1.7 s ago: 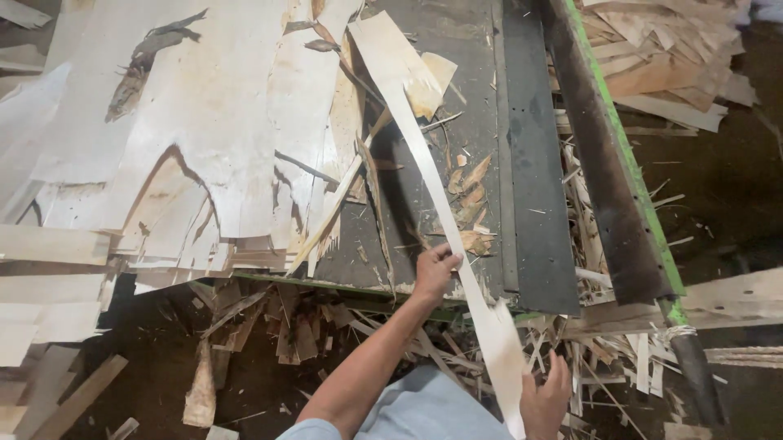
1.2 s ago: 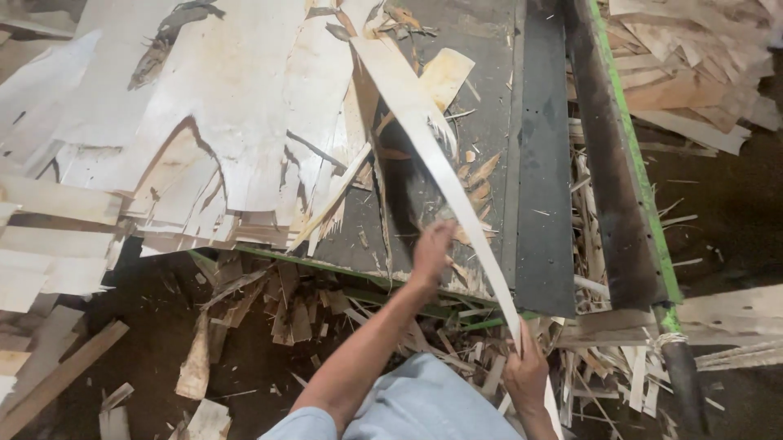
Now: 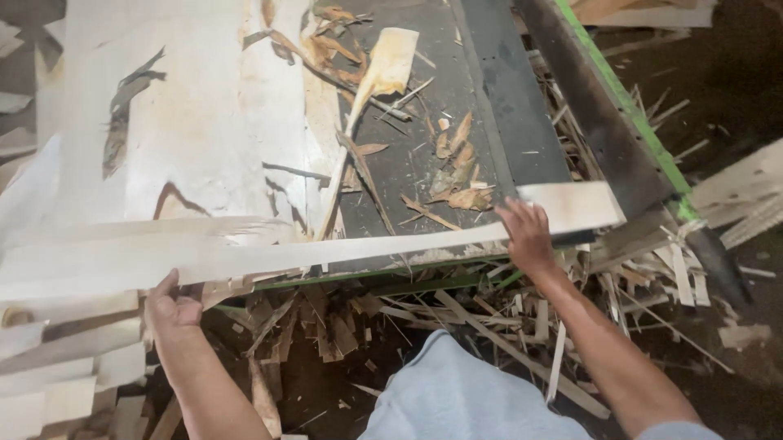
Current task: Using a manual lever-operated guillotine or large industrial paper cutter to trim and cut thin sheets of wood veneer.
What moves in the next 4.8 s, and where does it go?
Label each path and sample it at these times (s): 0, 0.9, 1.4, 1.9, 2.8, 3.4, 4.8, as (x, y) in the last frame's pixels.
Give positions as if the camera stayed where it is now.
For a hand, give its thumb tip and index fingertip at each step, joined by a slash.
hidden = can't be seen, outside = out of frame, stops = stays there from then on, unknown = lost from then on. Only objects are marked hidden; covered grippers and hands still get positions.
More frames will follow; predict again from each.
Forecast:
long pale veneer strip with narrow waist: (312, 253) (459, 212) (447, 202) (473, 184) (509, 161) (497, 170) (542, 203)
green guillotine blade lever with black handle: (624, 122) (656, 140) (660, 125) (644, 122) (654, 130) (632, 141) (676, 121)
left hand: (174, 274)/(166, 267) (471, 223)/(475, 226) (489, 206)/(489, 211) (426, 224)/(421, 226) (497, 184)/(495, 185) (490, 191)/(486, 193) (577, 249)/(527, 219)
right hand: (509, 225)/(502, 207) (701, 268)/(679, 260) (689, 256)/(685, 228) (680, 252)/(688, 220) (699, 265)/(701, 225) (644, 271)/(653, 247) (710, 252)/(703, 236)

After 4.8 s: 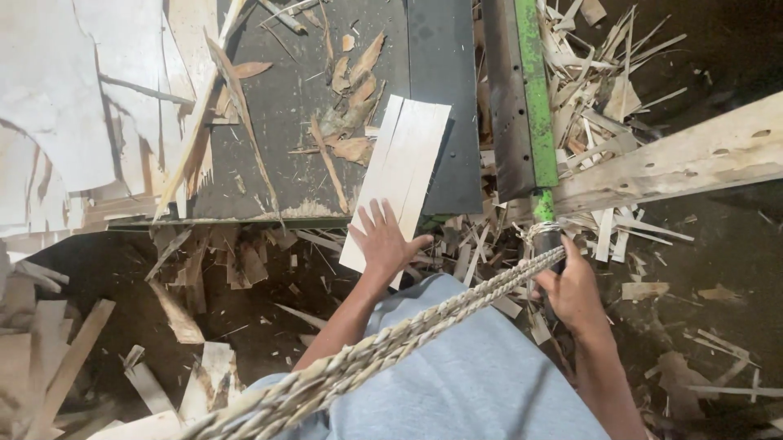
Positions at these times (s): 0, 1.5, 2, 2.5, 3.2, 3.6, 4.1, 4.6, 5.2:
long pale veneer strip with narrow waist: (398, 183) (453, 113) (463, 105) (458, 103) (444, 102) (443, 113) (451, 96) (459, 141) (474, 105)
green guillotine blade lever with black handle: (526, 104) (530, 99) (521, 105) (506, 112) (514, 99) (519, 105) (535, 99) (540, 105) (523, 98)
left hand: (426, 238)/(381, 200) (448, 172)/(437, 151) (457, 161)/(445, 142) (454, 157)/(443, 139) (454, 167)/(446, 132) (459, 178)/(441, 155) (434, 182)/(428, 166) (442, 190)/(430, 161) (467, 159)/(455, 124)
right hand: (532, 265)/(538, 243) (533, 266)/(554, 228) (520, 264)/(541, 228) (509, 263)/(524, 238) (517, 263)/(535, 232) (524, 266)/(541, 235) (535, 264)/(524, 243) (599, 241)/(551, 233) (524, 270)/(555, 226)

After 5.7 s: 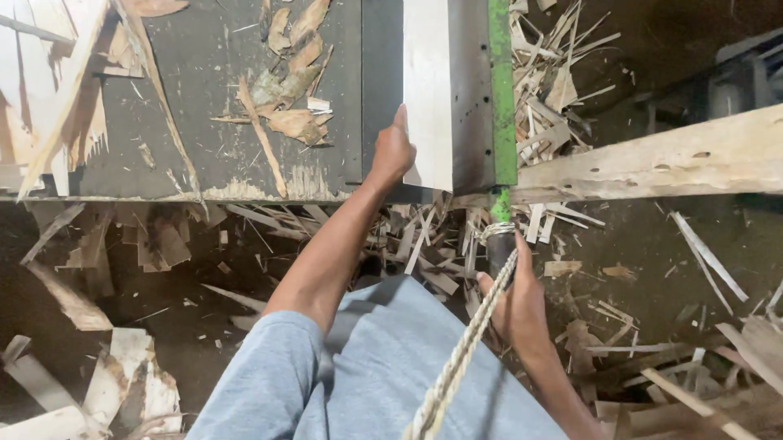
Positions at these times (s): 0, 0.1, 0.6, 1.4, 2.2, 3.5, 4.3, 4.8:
long pale veneer strip with narrow waist: (427, 92) (424, 92) (379, 113) (256, 222) hidden hidden hidden hidden
green guillotine blade lever with black handle: (494, 88) (483, 94) (456, 109) (474, 28) hidden outside stops
paddle-shaped pale veneer piece: hidden hidden hidden hidden hidden hidden outside (20, 28)
yellowish veneer scrap with long thin tail: (80, 55) (80, 55) (80, 55) (80, 55) (80, 55) outside outside hidden
left hand: (403, 142)/(399, 105) (404, 143)/(401, 107) (370, 169)/(364, 137) (250, 282)/(252, 258) outside (129, 132)/(123, 123) outside outside/(5, 13)
right hand: (478, 278)/(510, 231) (468, 276)/(496, 236) (442, 277)/(468, 243) (486, 283)/(472, 265) (328, 247)/(330, 244) (149, 96)/(167, 81) (110, 124)/(107, 94) (234, 269)/(232, 258)

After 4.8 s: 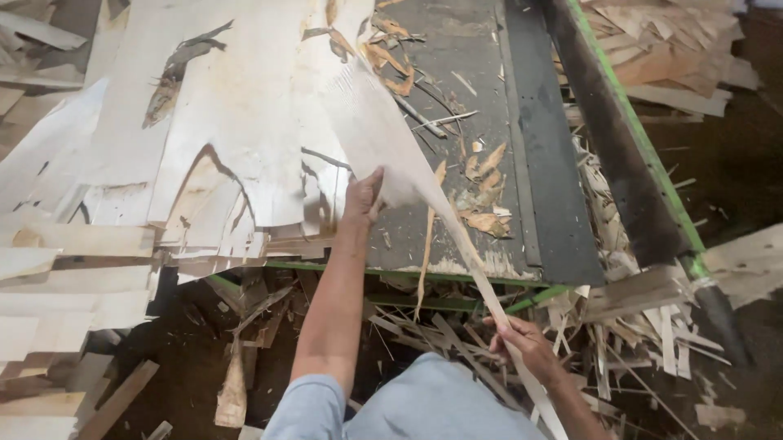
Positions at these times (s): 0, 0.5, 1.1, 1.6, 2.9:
green guillotine blade lever with black handle: (630, 147) (630, 147) (630, 147) (609, 208) (588, 220)
paddle-shaped pale veneer piece: (404, 165) (468, 226) (495, 218) (424, 228) (523, 228)
left hand: (383, 166)/(375, 162) (445, 212)/(441, 207) (478, 219)/(466, 223) (418, 245)/(405, 248) (496, 241)/(489, 238)
right hand: (501, 323)/(486, 319) (578, 368)/(573, 376) (613, 361)/(623, 354) (671, 349)/(651, 346) (615, 349)/(623, 336)

